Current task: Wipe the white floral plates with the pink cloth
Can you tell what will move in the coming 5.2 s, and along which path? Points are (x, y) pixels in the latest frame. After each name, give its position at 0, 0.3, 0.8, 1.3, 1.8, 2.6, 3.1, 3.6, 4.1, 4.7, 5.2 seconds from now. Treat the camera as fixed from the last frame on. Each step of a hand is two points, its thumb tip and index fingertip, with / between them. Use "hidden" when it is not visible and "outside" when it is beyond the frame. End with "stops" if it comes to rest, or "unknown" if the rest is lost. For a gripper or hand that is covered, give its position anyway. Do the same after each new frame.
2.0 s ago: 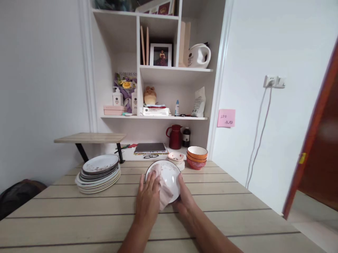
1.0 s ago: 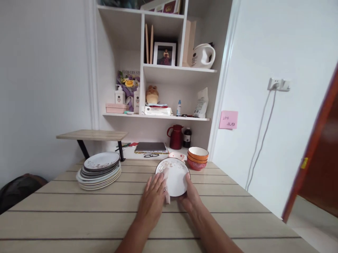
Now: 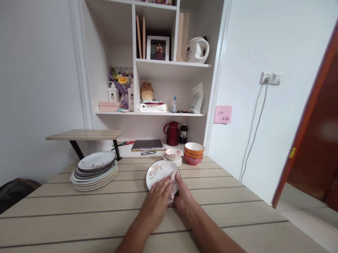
white floral plate with dark rim: (163, 181) (170, 176) (161, 181) (158, 187) (156, 185) (155, 185) (171, 174) (158, 185) (163, 181) (159, 188) (157, 187)
pink cloth: (170, 186) (158, 181) (167, 186) (150, 179) (163, 188) (163, 184) (164, 193) (152, 183) (157, 180) (153, 192) (156, 189)
left hand: (167, 200)/(174, 184) (154, 190)/(164, 181) (168, 200)/(168, 179) (152, 182)/(153, 170) (163, 189)/(167, 176) (166, 192)/(168, 176) (166, 192)/(170, 183) (156, 187)/(155, 172) (127, 174)/(126, 170) (148, 176)/(159, 177) (146, 176)/(157, 176)
right hand: (175, 172)/(164, 176) (181, 170)/(175, 172) (172, 171)/(164, 175) (167, 175)/(160, 179) (168, 175)/(160, 177) (167, 174)/(158, 175) (182, 169)/(175, 170) (167, 175)/(161, 178) (173, 174)/(167, 176) (167, 176)/(162, 179) (167, 178)/(165, 168)

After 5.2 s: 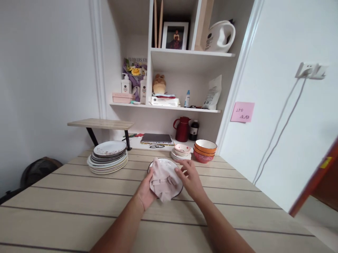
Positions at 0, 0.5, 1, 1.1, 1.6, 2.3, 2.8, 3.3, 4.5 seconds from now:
white floral plate with dark rim: (166, 179) (170, 185) (170, 184) (170, 183) (172, 186) (170, 185) (169, 184) (172, 187) (170, 182)
pink cloth: (164, 181) (166, 177) (180, 191) (179, 196) (173, 172) (166, 181) (184, 199) (169, 173) (175, 177)
left hand: (155, 167)/(166, 169) (157, 168)/(173, 170) (156, 169)/(173, 171) (156, 168)/(173, 171) (161, 170)/(172, 172) (159, 169)/(172, 173) (158, 170)/(170, 171) (161, 170)/(173, 172) (162, 171)/(168, 170)
right hand: (177, 171)/(175, 162) (167, 181)/(162, 170) (179, 188)/(176, 178) (176, 193)/(173, 184) (176, 176)/(170, 167) (164, 184)/(162, 176) (182, 195)/(179, 191) (170, 173)/(168, 169) (177, 175)/(176, 170)

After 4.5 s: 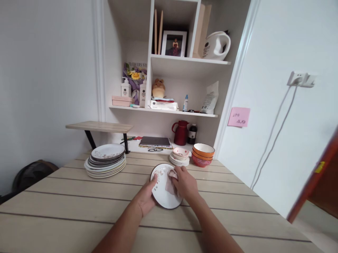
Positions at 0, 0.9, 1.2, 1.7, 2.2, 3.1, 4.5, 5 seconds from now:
white floral plate with dark rim: (167, 186) (169, 190) (169, 191) (169, 190) (161, 182) (161, 182) (164, 180) (157, 187)
pink cloth: (172, 181) (177, 174) (165, 173) (166, 180) (170, 192) hidden (164, 175) (164, 176)
left hand: (159, 175)/(166, 174) (156, 172)/(169, 175) (156, 173)/(169, 175) (157, 175)/(167, 174) (155, 173)/(160, 171) (158, 175)/(160, 171) (156, 177)/(157, 166) (160, 181)/(167, 169)
right hand: (175, 179)/(174, 174) (179, 175)/(177, 170) (165, 177)/(163, 171) (167, 179)/(163, 172) (174, 195)/(169, 189) unknown

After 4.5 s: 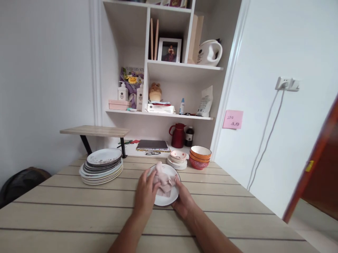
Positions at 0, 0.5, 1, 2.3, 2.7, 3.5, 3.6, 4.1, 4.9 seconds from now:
white floral plate with dark rim: (163, 185) (156, 192) (167, 182) (167, 181) (160, 187) (162, 187) (165, 184) (160, 187) (167, 181)
pink cloth: (163, 179) (163, 180) (174, 190) (165, 177) (162, 181) (155, 176) (155, 177) (165, 184) (164, 186)
left hand: (155, 181)/(155, 171) (159, 186)/(166, 173) (164, 195)/(176, 185) (153, 182)/(158, 169) (163, 185)/(163, 178) (155, 180)/(158, 170) (155, 181)/(157, 172) (164, 188)/(171, 177) (164, 189)/(167, 178)
right hand: (173, 175)/(164, 177) (169, 177)/(159, 179) (182, 173)/(166, 176) (177, 174)/(168, 175) (172, 176)/(162, 179) (173, 176)/(163, 180) (176, 175)/(167, 177) (173, 175)/(163, 177) (180, 174)/(170, 175)

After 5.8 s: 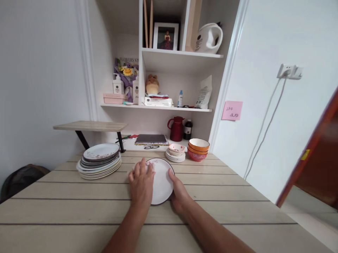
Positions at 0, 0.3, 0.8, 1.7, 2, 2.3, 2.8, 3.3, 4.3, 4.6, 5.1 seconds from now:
white floral plate with dark rim: (157, 181) (160, 179) (154, 183) (167, 169) (159, 177) (154, 182) (165, 173) (160, 179) (159, 171) (155, 171) (162, 179)
pink cloth: (150, 170) (152, 171) (151, 165) (160, 171) (156, 171) (157, 172) (169, 178) (152, 170) (152, 165) (150, 166) (156, 168)
left hand: (151, 173)/(151, 165) (153, 176)/(150, 167) (157, 177)/(162, 165) (167, 182)/(164, 168) (160, 178)/(158, 162) (162, 179)/(164, 163) (176, 188)/(180, 177) (155, 174)/(158, 161) (158, 178)/(156, 165) (153, 180)/(152, 166) (161, 184)/(162, 173)
right hand: (169, 169)/(159, 173) (171, 168)/(163, 172) (168, 169)/(158, 171) (180, 163)/(169, 164) (170, 168)/(160, 171) (166, 170)/(157, 172) (177, 165)/(165, 168) (170, 169)/(162, 172) (165, 173)/(165, 170) (160, 176)/(167, 163) (163, 175)/(161, 161)

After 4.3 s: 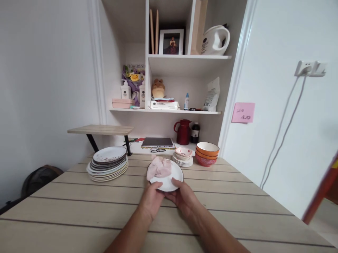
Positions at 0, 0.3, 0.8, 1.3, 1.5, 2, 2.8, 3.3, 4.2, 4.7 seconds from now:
white floral plate with dark rim: (166, 176) (161, 176) (169, 185) (175, 190) (175, 190) (177, 192) (173, 187) stops
pink cloth: (159, 169) (157, 170) (163, 173) (173, 172) (173, 173) (178, 168) (179, 178) (171, 184) (167, 176) (181, 191)
left hand: (164, 183)/(162, 169) (160, 185)/(158, 170) (168, 190)/(169, 177) (170, 196)/(172, 180) (171, 197)/(173, 180) (170, 201)/(174, 180) (170, 184)/(172, 177) (168, 179)/(173, 178) (162, 174)/(173, 175) (162, 175)/(172, 176)
right hand: (172, 178)/(172, 174) (167, 181)/(174, 168) (169, 180)/(168, 165) (174, 176)/(171, 172) (175, 176)/(172, 172) (174, 175)/(171, 168) (177, 181)/(176, 178) (171, 188)/(166, 183) (168, 183)/(164, 178) (182, 199)/(179, 193)

